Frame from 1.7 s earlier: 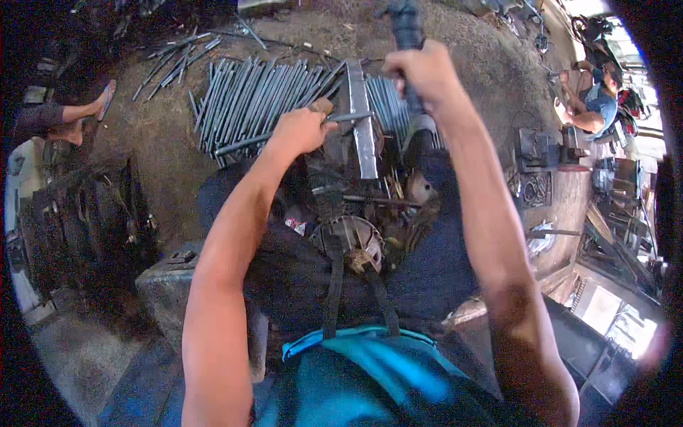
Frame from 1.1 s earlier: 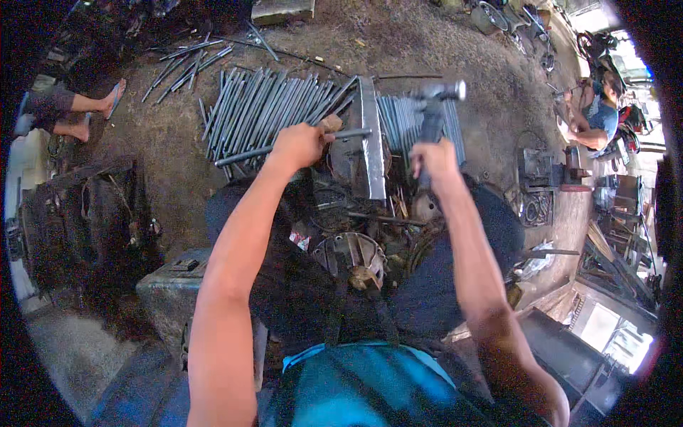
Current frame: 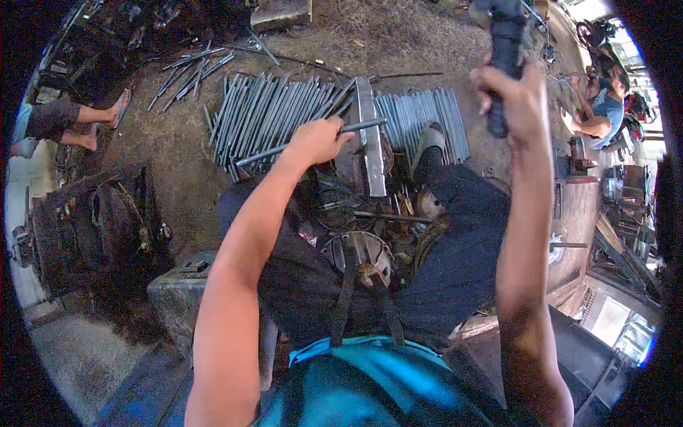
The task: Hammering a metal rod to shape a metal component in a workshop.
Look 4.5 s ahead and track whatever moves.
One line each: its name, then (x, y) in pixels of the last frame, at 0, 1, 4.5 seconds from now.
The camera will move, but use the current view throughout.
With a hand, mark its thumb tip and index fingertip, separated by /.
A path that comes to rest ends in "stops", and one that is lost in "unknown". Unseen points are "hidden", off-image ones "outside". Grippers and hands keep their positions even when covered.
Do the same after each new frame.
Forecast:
ball-peen hammer with black wrapped handle: (507, 45) (588, 71) hidden
left hand: (351, 136)/(335, 132) (344, 143)/(331, 139) (338, 139)/(320, 133)
right hand: (478, 72)/(483, 71) (566, 35)/(557, 26) unknown

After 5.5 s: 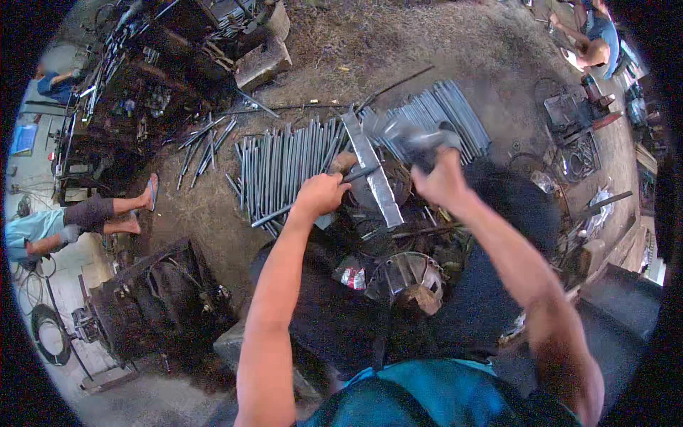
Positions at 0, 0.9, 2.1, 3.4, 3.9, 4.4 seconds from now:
ball-peen hammer with black wrapped handle: (420, 147) (455, 100) (408, 164) (419, 87) (423, 147) (396, 173)
gray steel rod: (315, 193) (312, 190) (321, 195) (316, 197) (291, 168) (363, 288)
left hand: (348, 184)/(338, 181) (345, 185)/(334, 179) (343, 187)/(334, 180) (331, 190)/(327, 180) (301, 170)/(295, 168) (359, 311)/(364, 313)
right hand: (416, 163)/(420, 136) (464, 127)/(468, 115) (415, 167)/(419, 150) (401, 113)/(409, 92) (433, 175)/(439, 164) (420, 196)/(422, 185)

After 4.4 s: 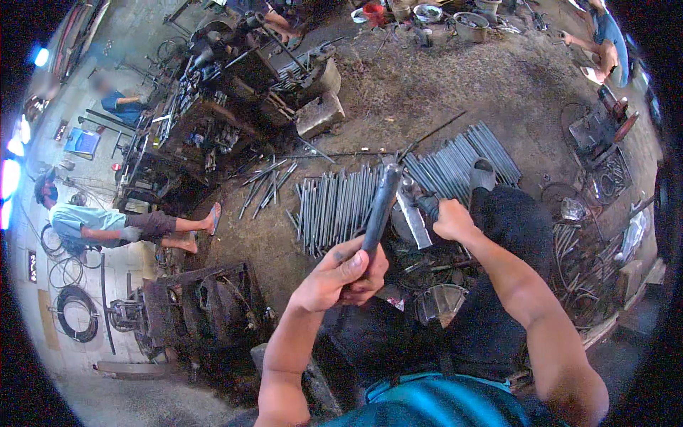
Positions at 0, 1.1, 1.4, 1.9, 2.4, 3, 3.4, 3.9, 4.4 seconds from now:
ball-peen hammer with black wrapped handle: (424, 203) (425, 210) (426, 210) (426, 208) (428, 214) (428, 175) (427, 188) (420, 186) (427, 170)
gray steel rod: (369, 246) (390, 259) (389, 257) (394, 249) (395, 242) stops
left hand: (363, 254)/(373, 272) (403, 272)/(398, 272) (409, 266)/(397, 264) (409, 256)/(407, 260) (405, 238)/(400, 254) (403, 226)/(398, 241) stops
right hand: (443, 220)/(446, 212) (436, 224)/(442, 215) (430, 228)/(439, 217) (429, 229)/(437, 218) (431, 232)/(441, 215) (423, 201)/(434, 183) (436, 203)/(441, 193) (432, 199)/(437, 188) (432, 192)/(438, 180)

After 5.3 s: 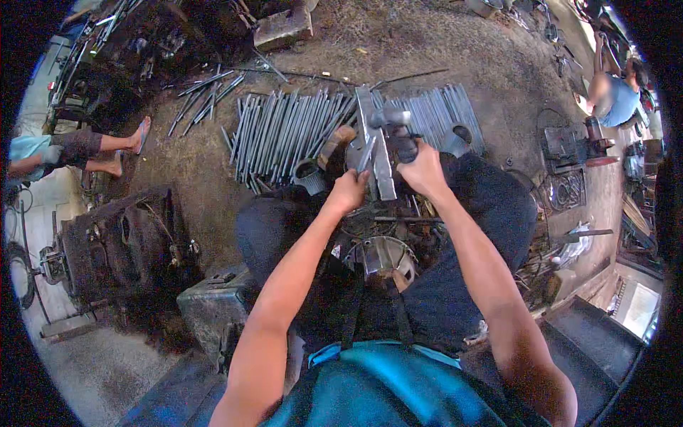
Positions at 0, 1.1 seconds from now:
gray steel rod: (354, 181) (315, 152)
left hand: (367, 173)/(359, 179) (338, 154)/(320, 155)

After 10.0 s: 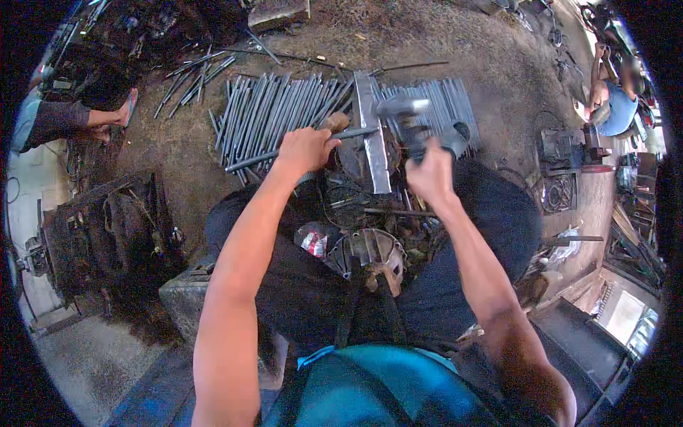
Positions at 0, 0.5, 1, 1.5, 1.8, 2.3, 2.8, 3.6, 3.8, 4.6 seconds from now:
ball-peen hammer with black wrapped handle: (414, 135) (552, 14) (519, 45) (414, 132) (414, 136) (388, 156) (385, 157) (409, 141) (412, 153) (413, 152)
gray steel rod: (302, 146) (296, 155) (299, 145) (299, 147) (290, 133) (367, 215) (386, 230) (296, 169) (320, 168) (344, 175)
left hand: (338, 142)/(324, 140) (325, 149)/(313, 145) (328, 143)/(313, 140) (326, 149)/(317, 140) (313, 128)/(309, 129) (367, 199)/(370, 222) (368, 190)/(382, 240) (242, 139)/(260, 177) (253, 161)/(266, 189) (280, 179)/(286, 191)
right hand: (422, 146)/(434, 132) outside (502, 70)/(514, 65) (411, 160)/(426, 147) (419, 166)/(434, 154) (398, 180)/(406, 164) (387, 179)/(401, 165) (391, 160)/(390, 164) (397, 156)/(391, 158) (399, 156)/(379, 152)

